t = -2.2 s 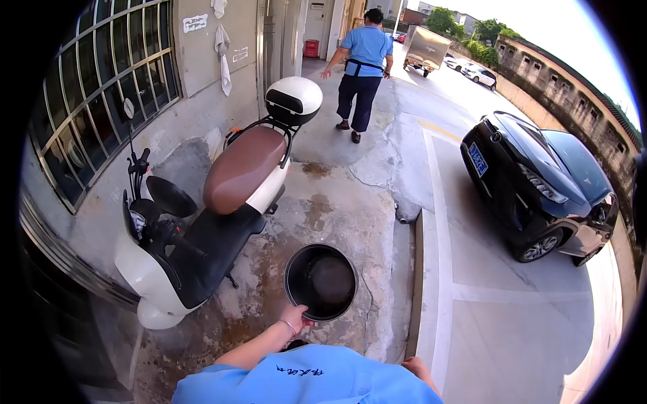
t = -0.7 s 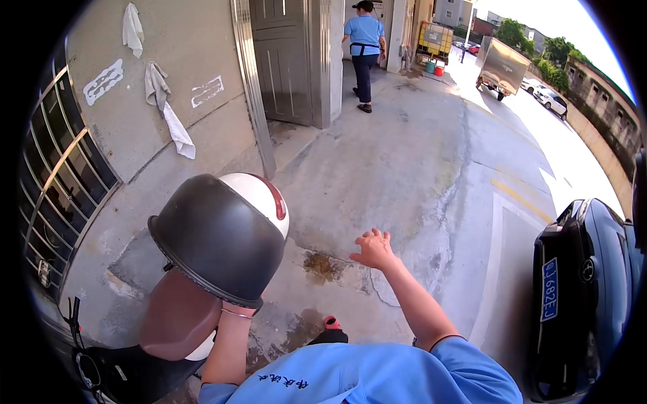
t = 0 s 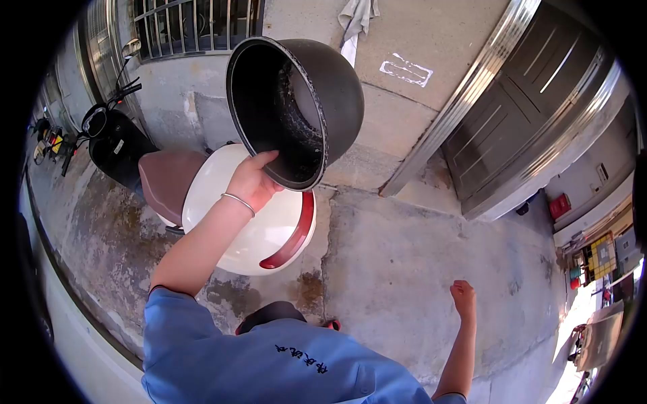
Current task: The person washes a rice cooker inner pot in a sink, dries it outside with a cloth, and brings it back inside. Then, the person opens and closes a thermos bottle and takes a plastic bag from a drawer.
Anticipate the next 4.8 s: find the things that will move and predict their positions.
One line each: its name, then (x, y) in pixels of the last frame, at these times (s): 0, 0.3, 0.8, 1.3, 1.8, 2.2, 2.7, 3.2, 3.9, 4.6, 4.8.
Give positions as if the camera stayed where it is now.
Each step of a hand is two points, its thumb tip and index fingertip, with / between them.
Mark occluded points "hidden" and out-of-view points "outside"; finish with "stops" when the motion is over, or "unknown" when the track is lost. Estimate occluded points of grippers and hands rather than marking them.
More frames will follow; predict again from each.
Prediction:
black rice cooker inner pot: (293, 111) (339, 83) (373, 71) (344, 48) (341, 30) (353, 35) (357, 69) (372, 74) (373, 83) (369, 81) (364, 90)
light grey cloth: (357, 15) (357, 15) (357, 15) (361, 6) (380, 31) (380, 61) (388, 11) (372, 8) (369, 13) (364, 7) (378, 7)
left hand: (272, 143)/(278, 140) (317, 108)/(316, 109) (354, 89)/(353, 89) (342, 61)/(337, 60) (354, 52)/(354, 52) (351, 52)/(347, 51) (345, 75)/(340, 72) (356, 81)/(351, 79) (358, 93)/(352, 92) (359, 99)/(354, 97) (359, 113)/(350, 111)
right hand: (452, 279)/(455, 272) (415, 168)/(415, 161) (394, 48)/(392, 48) (373, 3)/(375, 3) (396, 27)/(393, 17) (370, 28)/(360, 25) outside outside outside outside (363, 7)/outside

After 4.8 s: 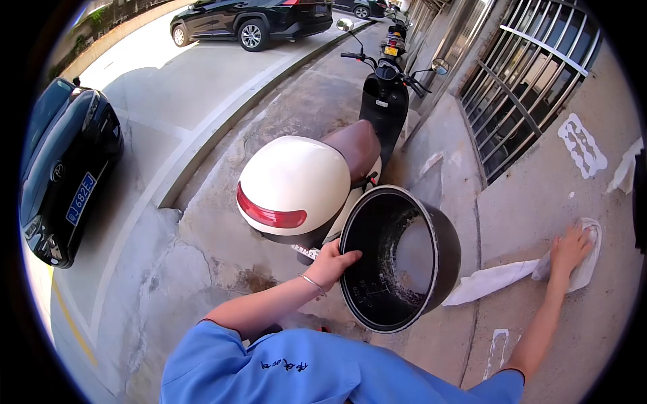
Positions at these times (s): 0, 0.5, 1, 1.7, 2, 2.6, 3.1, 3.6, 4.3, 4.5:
black rice cooker inner pot: (398, 259) (154, 183) (138, 147) (189, 81) (246, 54) (313, 39) (371, 45) (390, 53) (457, 78) (467, 82)
light grey cloth: (574, 258) (568, 242) (568, 242) (568, 242) (568, 242) hidden hidden hidden hidden hidden
left hand: (351, 249)/(354, 239) (141, 196)/(144, 193) (133, 161)/(135, 160) (188, 88)/(188, 89) (241, 58)/(241, 58) (307, 40)/(307, 41) (364, 43)/(365, 44) (386, 50)/(385, 51) (452, 75)/(453, 76) (464, 79)/(465, 80)
right hand: (560, 234)/(571, 219) (164, 178)/(153, 134) (139, 107)/(133, 106) (235, 45)/(232, 43) (281, 79)/(285, 80) (325, 73)/(327, 75) (334, 85)/(335, 87) (400, 54)/(401, 56) (453, 76)/(453, 79) (463, 80)/(463, 82)

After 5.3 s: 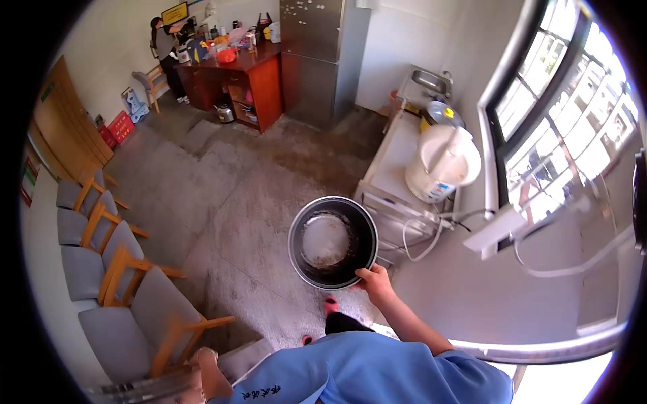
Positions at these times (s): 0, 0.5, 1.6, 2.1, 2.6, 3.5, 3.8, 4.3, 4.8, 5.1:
black rice cooker inner pot: (333, 242) (339, 131) (443, 129) hidden hidden hidden hidden hidden hidden hidden
left hand: (215, 358)/(211, 356) (229, 340)/(224, 339) (274, 152)/(275, 154) (267, 142)/(267, 145) (261, 144)/(261, 147) (259, 137)/(260, 140) (247, 141)/(245, 144) (247, 131)/(246, 134) (235, 127)/(233, 131) (205, 122)/(205, 125)
right hand: (358, 267)/(353, 264) (352, 153)/(351, 152) (418, 122)/(417, 125) (389, 108)/(388, 111) (375, 103)/(374, 106) (372, 106)/(371, 110) (364, 110)/(363, 113) (366, 86)/(365, 90) (289, 99)/(290, 101) (270, 88)/(271, 89)

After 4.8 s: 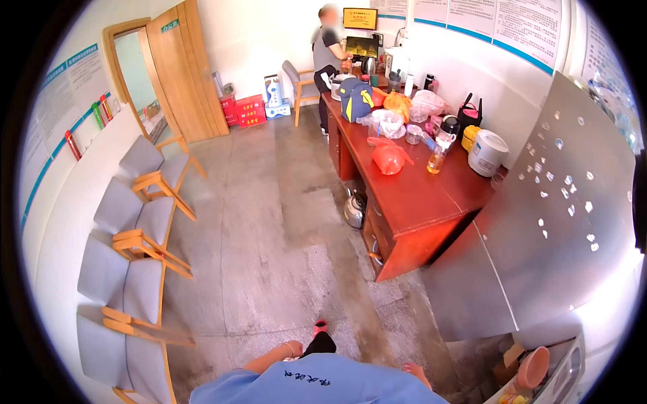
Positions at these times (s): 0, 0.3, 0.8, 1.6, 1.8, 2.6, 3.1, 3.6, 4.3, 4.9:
dark green thermos bottle: hidden (373, 81) (373, 81) (373, 81) (373, 81) (371, 78) (369, 74) (317, 49) (282, 69) (273, 74)
dark green thermos lid: hidden (374, 75) (374, 75) (374, 75) (374, 75) (371, 74) (371, 69) (319, 42) (279, 58) (272, 62)
left hand: (303, 351)/(299, 349) (278, 289)/(277, 290) (275, 251)/(274, 252) (260, 175)/(261, 177) (255, 150)/(254, 152) (283, 117)/(282, 119) (295, 105)/(295, 107) (308, 53)/(309, 48) (279, 65)/(285, 60) (265, 68)/(277, 63)
right hand: (406, 368)/(406, 367) (397, 333)/(399, 333) (364, 269)/(363, 270) (318, 149)/(319, 154) (310, 119)/(311, 123) (368, 74)/(375, 71) (367, 69)/(371, 65) (315, 44)/(317, 40) (275, 56)/(279, 52) (269, 61)/(273, 54)

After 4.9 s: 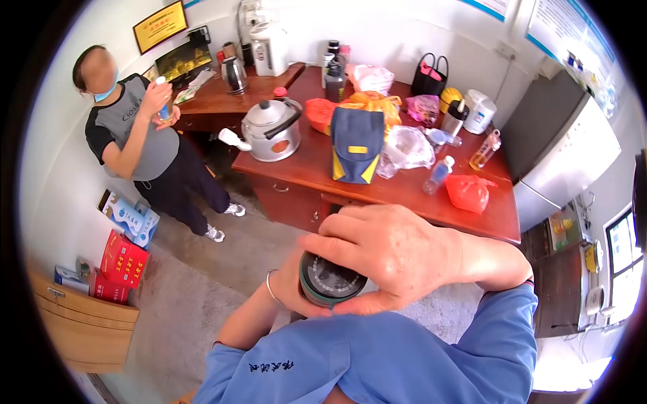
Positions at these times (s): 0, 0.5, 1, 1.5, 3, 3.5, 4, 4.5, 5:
dark green thermos bottle: (326, 283) (393, 314) (328, 354) (280, 371) outside outside outside outside outside
dark green thermos lid: (335, 275) (424, 324) (330, 386) (280, 385) outside outside stops
left hand: (327, 316)/(357, 256) (402, 354)/(418, 302) outside/(324, 365) outside/(241, 394) outside outside unknown
right hand: (355, 293)/(314, 248) (450, 351)/(416, 351) outside unknown

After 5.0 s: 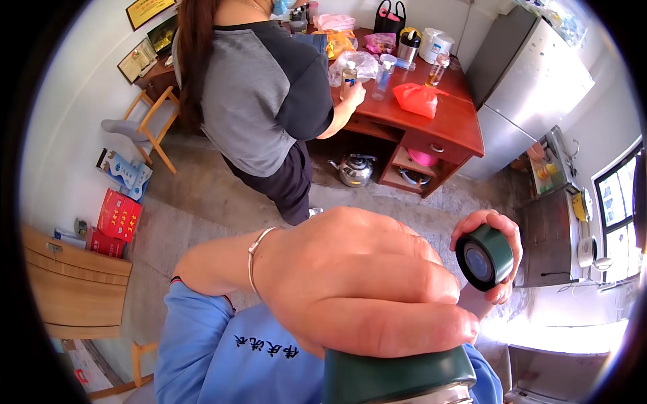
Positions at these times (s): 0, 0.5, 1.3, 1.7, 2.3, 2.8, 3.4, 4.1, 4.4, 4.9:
dark green thermos bottle: (398, 376) (391, 396) (361, 330) (350, 293) (339, 248) (304, 259) (130, 239) (107, 166) (108, 139) (124, 91)
dark green thermos lid: (484, 257) (486, 260) (469, 246) (412, 178) (399, 229) (308, 248) (123, 230) (92, 153) (96, 125) (122, 84)
left hand: (409, 338)/(425, 322) (420, 362)/(435, 341) (347, 346)/(403, 265) (358, 308)/(375, 240) (352, 280)/(349, 211) (322, 277)/(316, 219) (148, 246)/(130, 211) (113, 168)/(105, 153) (114, 139)/(107, 129) (131, 96)/(132, 84)
right hand: (493, 307)/(491, 209) (487, 315)/(496, 213) (476, 291)/(469, 197) (405, 191)/(412, 137) (401, 275)/(368, 180) (321, 274)/(272, 236) (134, 242)/(114, 216) (94, 155)/(90, 143) (97, 125)/(94, 114) (121, 89)/(122, 80)

